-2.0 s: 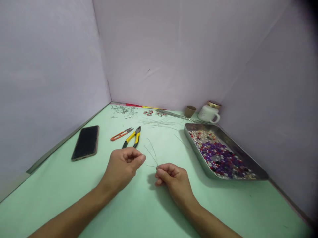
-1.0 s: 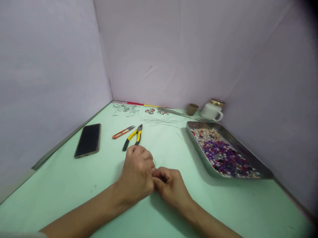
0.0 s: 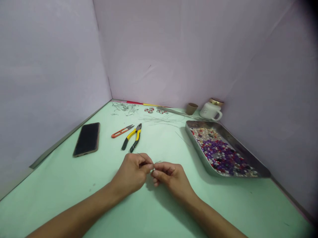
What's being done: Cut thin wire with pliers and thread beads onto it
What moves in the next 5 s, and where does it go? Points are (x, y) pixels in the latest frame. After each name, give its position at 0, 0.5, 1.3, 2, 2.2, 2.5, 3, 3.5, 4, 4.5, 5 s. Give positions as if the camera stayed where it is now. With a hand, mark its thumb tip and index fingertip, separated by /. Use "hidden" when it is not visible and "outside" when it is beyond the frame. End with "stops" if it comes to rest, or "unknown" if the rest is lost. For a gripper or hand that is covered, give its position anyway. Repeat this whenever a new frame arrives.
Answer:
thin wire piece with white beads: (153, 170) (154, 166) (154, 165) (152, 166) (153, 168) (154, 167) (153, 168) (155, 181) (153, 174) (151, 171) (152, 171)
left hand: (152, 165)/(152, 174) (154, 166)/(154, 168) (153, 164)/(152, 167) (150, 167)/(151, 168) (150, 170)/(151, 171) (152, 169)/(152, 171) (151, 170)/(152, 173) (147, 181)/(153, 185) (150, 173)/(151, 175) (149, 169)/(149, 170) (149, 170)/(149, 171)
right hand: (152, 172)/(150, 170) (153, 168)/(155, 169) (154, 170)/(155, 171) (156, 167)/(154, 169) (153, 168)/(153, 172) (153, 168)/(155, 173) (153, 168)/(155, 171) (165, 155)/(165, 162) (182, 146)/(181, 151) (152, 170)/(151, 175) (151, 174)/(151, 177)

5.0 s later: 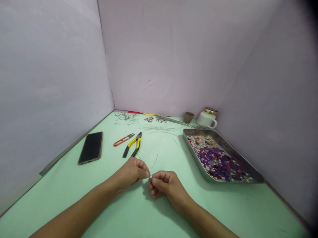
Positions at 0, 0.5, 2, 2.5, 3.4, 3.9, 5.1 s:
thin wire piece with white beads: (151, 177) (149, 177) (154, 172) (151, 190) (154, 182) (158, 171) (156, 171)
left hand: (148, 176)/(148, 177) (149, 178)/(149, 179) (153, 175)/(151, 178) (151, 188)/(149, 186) (154, 181)/(160, 174) (159, 172)/(157, 173) (155, 174)/(152, 183)
right hand: (150, 179)/(150, 183) (150, 178)/(150, 182) (155, 173)/(154, 176) (153, 191)/(153, 198) (156, 181)/(155, 186) (158, 171)/(158, 175) (157, 173)/(156, 172)

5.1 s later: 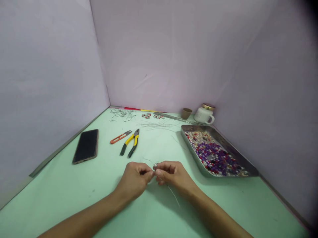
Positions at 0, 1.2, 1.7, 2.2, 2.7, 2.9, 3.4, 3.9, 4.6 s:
thin wire piece with white beads: (155, 169) (152, 171) (153, 173) (153, 172) (153, 173) (153, 174) (153, 176) (154, 175) (147, 170)
left hand: (153, 172)/(151, 181) (150, 172)/(150, 173) (152, 175)/(151, 176) (153, 173)/(151, 179) (153, 173)/(151, 179) (153, 173)/(151, 179) (152, 177)/(151, 181) (154, 177)/(152, 180) (149, 172)/(147, 174)
right hand: (156, 171)/(155, 170) (153, 174)/(151, 163) (155, 174)/(154, 174) (155, 172)/(154, 174) (154, 171)/(155, 176) (155, 171)/(155, 175) (158, 179)/(157, 184) (156, 178)/(158, 183) (156, 172)/(159, 177)

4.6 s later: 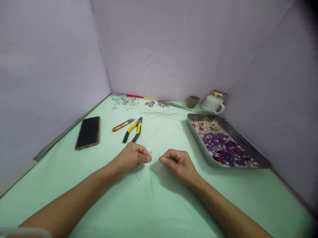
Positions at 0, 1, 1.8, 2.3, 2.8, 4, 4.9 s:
thin wire piece with white beads: (150, 157) (144, 149) (147, 148) stops
left hand: (152, 160)/(150, 161) (146, 150)/(142, 152) (149, 147)/(144, 152) (151, 149)/(145, 153) stops
right hand: (160, 160)/(163, 165) (151, 176)/(152, 182) (220, 139)/(215, 138) unknown

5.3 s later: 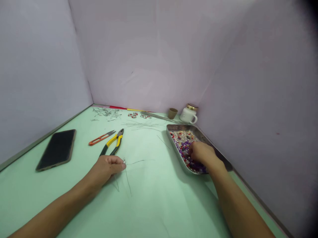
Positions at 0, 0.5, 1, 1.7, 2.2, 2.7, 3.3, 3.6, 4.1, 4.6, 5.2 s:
thin wire piece with white beads: (125, 164) (124, 164) (119, 158) (115, 153) (115, 154) (116, 155) (116, 155) (116, 155) (116, 156) (118, 158) (119, 161)
small white bead: hidden hidden hidden (133, 177) (132, 179) (132, 180) (132, 180) (132, 181) (131, 182) (131, 183) (129, 186)
left hand: (127, 165)/(123, 168) (127, 164)/(122, 170) (121, 157)/(116, 162) (117, 153)/(115, 157) (116, 154)/(113, 158) (116, 155)/(113, 160) (115, 156)/(112, 161) (115, 156)/(112, 161) (116, 158)/(112, 164) (117, 159)/(114, 166) (117, 163)/(114, 169)
right hand: (196, 155)/(191, 154) (193, 154)/(193, 154) (144, 162)/(144, 161) (132, 179)/(132, 175) (130, 183)/(131, 177) (131, 182)/(131, 178) (131, 183)/(132, 178) (131, 183)/(132, 178) (129, 185)/(131, 175) (129, 187)/(131, 177) (128, 190)/(129, 180)

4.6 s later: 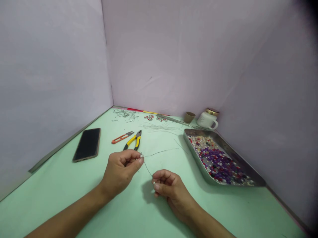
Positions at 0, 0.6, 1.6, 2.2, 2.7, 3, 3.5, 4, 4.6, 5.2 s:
thin wire piece with white beads: (143, 157) (144, 161) (144, 164) (154, 180) (157, 180) (158, 179) (160, 177) (154, 177) (147, 215) (159, 169)
small white bead: (154, 183) (153, 186) (153, 183) (154, 185) (157, 182) (158, 181) (160, 179) hidden hidden hidden
left hand: (143, 159)/(139, 164) (144, 162)/(140, 168) (144, 165)/(137, 168) (152, 182)/(146, 180) (158, 178)/(154, 182) (158, 179)/(155, 184) (161, 179)/(157, 185) (154, 177)/(151, 180) (146, 207)/(148, 210) (139, 154)/(140, 151)
right hand: (154, 187)/(154, 177) (152, 190)/(152, 180) (159, 177)/(154, 176) (161, 191)/(154, 180) (161, 183)/(160, 181) (161, 181)/(160, 183) (163, 180)/(162, 184) (157, 204)/(153, 201) (149, 208)/(153, 207) (162, 169)/(163, 174)

